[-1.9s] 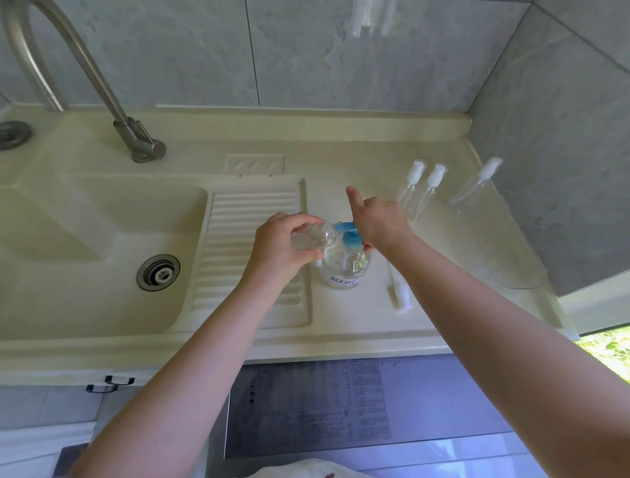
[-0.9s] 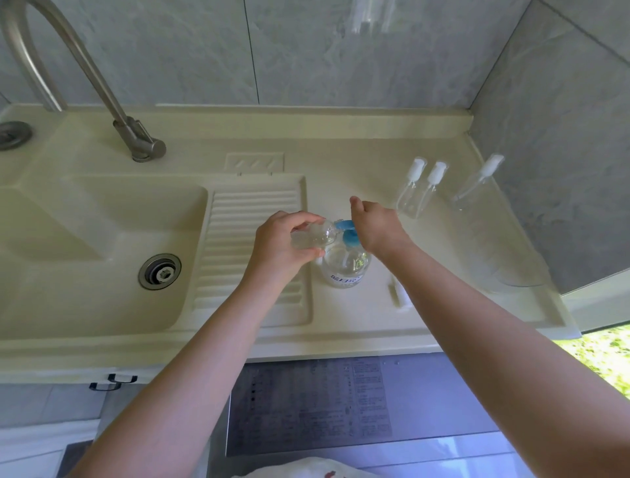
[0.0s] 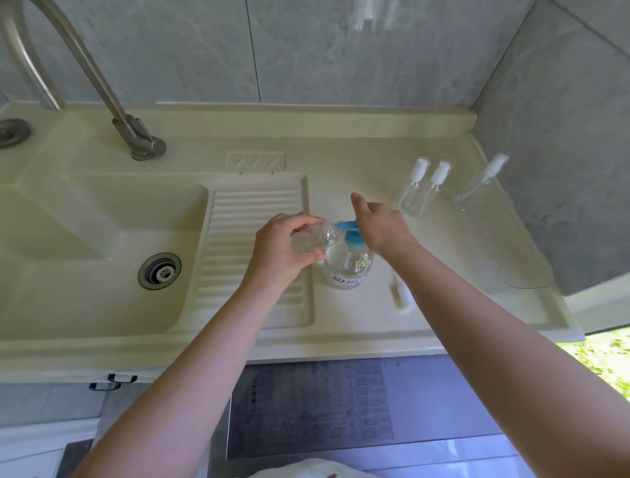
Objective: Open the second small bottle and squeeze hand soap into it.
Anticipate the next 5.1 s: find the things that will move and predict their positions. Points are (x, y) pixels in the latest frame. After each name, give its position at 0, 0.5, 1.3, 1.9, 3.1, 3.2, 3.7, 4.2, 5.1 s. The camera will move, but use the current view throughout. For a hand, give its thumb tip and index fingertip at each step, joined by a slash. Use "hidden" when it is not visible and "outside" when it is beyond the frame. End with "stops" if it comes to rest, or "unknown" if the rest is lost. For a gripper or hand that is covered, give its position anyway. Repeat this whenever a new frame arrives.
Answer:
left hand: (325, 256)/(324, 221) (322, 258)/(321, 226) stops
right hand: (356, 194)/(358, 226) (359, 205)/(359, 222) (363, 218)/(369, 204) (364, 222)/(367, 211) (361, 225)/(368, 213) (365, 216)/(367, 208) (365, 222)/(370, 205) (365, 225)/(367, 214) (353, 195)/(356, 227)

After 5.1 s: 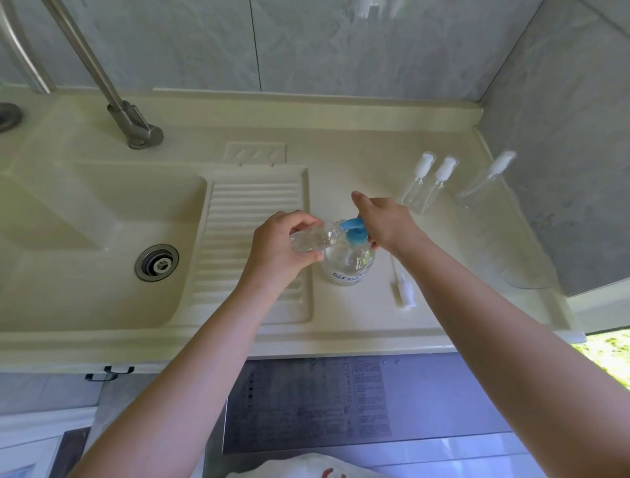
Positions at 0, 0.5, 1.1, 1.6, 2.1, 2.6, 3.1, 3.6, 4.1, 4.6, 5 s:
right hand: (356, 190)/(357, 223) (349, 216)/(345, 223) (365, 194)/(347, 214) (358, 200)/(352, 227) (359, 197)/(353, 226) (358, 197)/(353, 234) (359, 198)/(351, 232) (358, 197)/(350, 231) (358, 202)/(352, 230) (362, 210)/(354, 230) (354, 186)/(347, 221)

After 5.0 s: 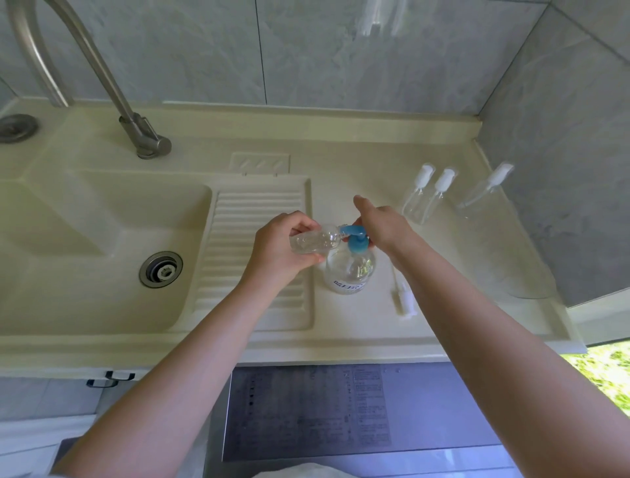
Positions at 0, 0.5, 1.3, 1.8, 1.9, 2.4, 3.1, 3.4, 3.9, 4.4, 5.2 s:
right hand: (356, 196)/(349, 230) (357, 209)/(350, 228) (353, 200)/(347, 235) (354, 201)/(349, 231) (353, 203)/(348, 233) (360, 203)/(354, 228) (361, 203)/(356, 229) (362, 208)/(354, 228) (360, 211)/(354, 229) (363, 210)/(355, 228) (361, 202)/(355, 228)

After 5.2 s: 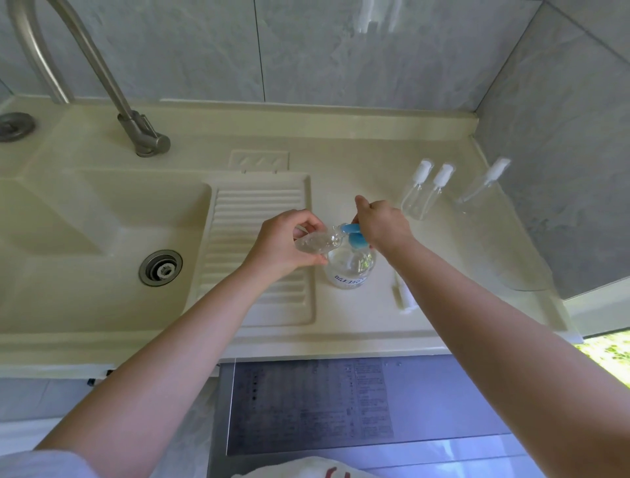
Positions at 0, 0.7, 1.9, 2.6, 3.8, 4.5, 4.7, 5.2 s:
right hand: (361, 197)/(355, 223) (361, 197)/(353, 224) (363, 200)/(357, 225) (367, 202)/(357, 221) (371, 206)/(363, 223) (362, 198)/(356, 224) (372, 207)/(368, 221) (364, 199)/(363, 223)

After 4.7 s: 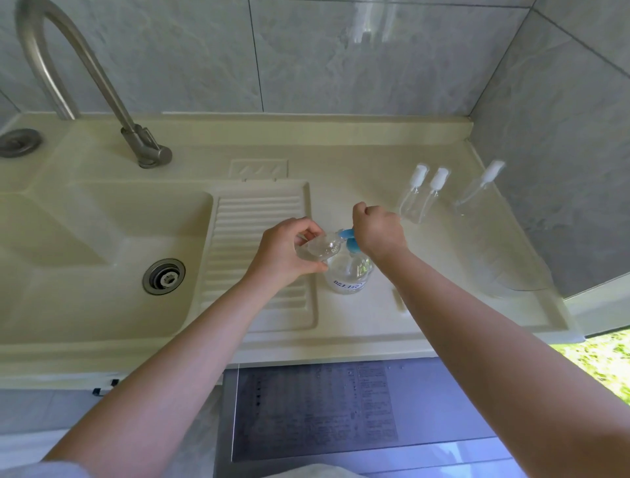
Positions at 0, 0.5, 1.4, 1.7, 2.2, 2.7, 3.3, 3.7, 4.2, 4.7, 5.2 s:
right hand: (370, 212)/(367, 225) (362, 204)/(362, 227) (357, 198)/(356, 229) (366, 201)/(363, 223) (360, 202)/(360, 225) stops

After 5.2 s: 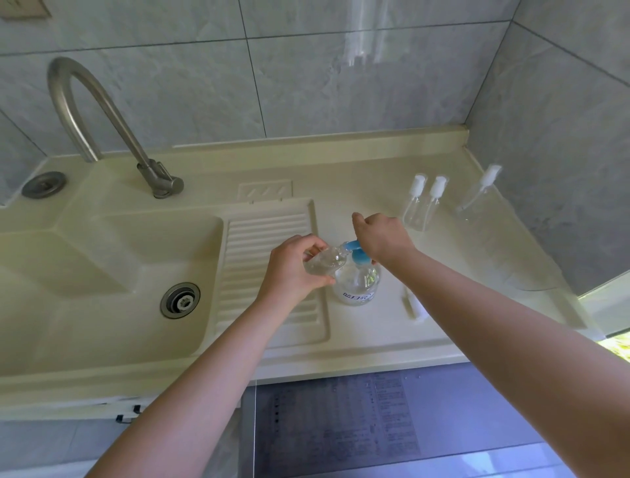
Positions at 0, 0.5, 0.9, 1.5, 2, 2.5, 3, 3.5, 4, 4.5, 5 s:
right hand: (358, 215)/(363, 239) (359, 212)/(360, 241) (362, 237)/(350, 242) (362, 244)/(357, 249) (360, 221)/(358, 246) (359, 220)/(358, 250) (360, 221)/(358, 248) stops

